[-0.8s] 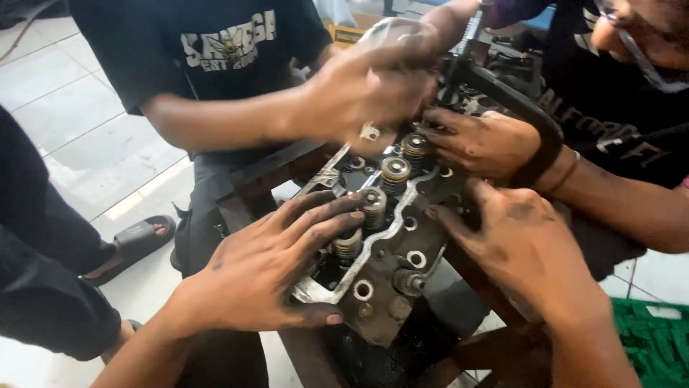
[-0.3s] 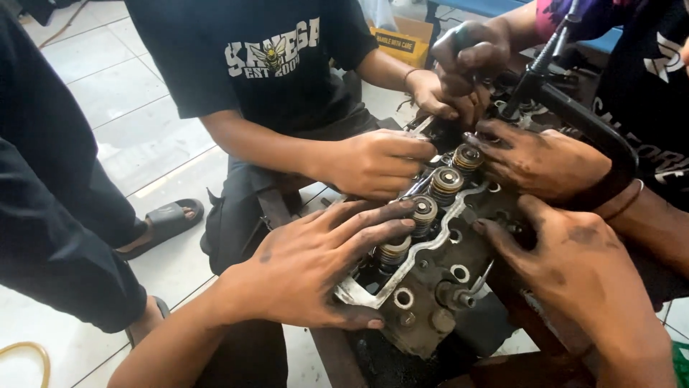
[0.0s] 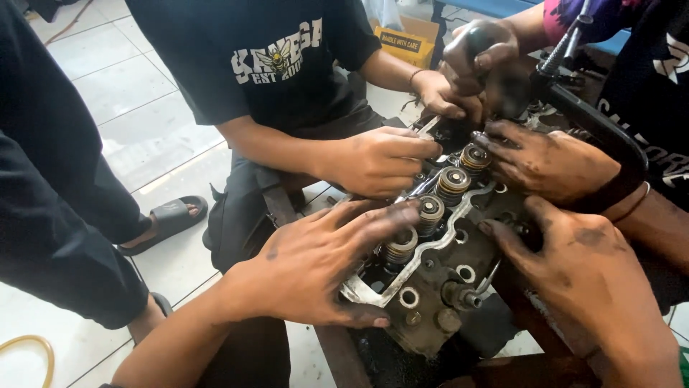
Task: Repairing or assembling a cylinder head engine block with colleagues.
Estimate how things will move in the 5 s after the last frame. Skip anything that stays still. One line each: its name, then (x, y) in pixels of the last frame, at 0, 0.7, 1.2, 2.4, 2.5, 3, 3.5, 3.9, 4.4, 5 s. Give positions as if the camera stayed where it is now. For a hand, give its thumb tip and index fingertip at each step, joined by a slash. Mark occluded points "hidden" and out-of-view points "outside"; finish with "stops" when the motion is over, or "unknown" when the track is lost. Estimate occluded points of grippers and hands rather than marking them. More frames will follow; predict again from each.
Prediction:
left hand: (384, 328)/(413, 212) (385, 334)/(414, 215) (383, 330)/(409, 209) (384, 331)/(415, 224) (384, 331)/(415, 225) (382, 328)/(415, 224) (382, 330)/(408, 224) stops
right hand: (494, 230)/(529, 227) (491, 227)/(526, 225) (486, 226)/(524, 214) (487, 229)/(528, 228) (486, 230)/(528, 227) (488, 228)/(527, 225) (481, 225)/(523, 226) (480, 225)/(521, 226) stops

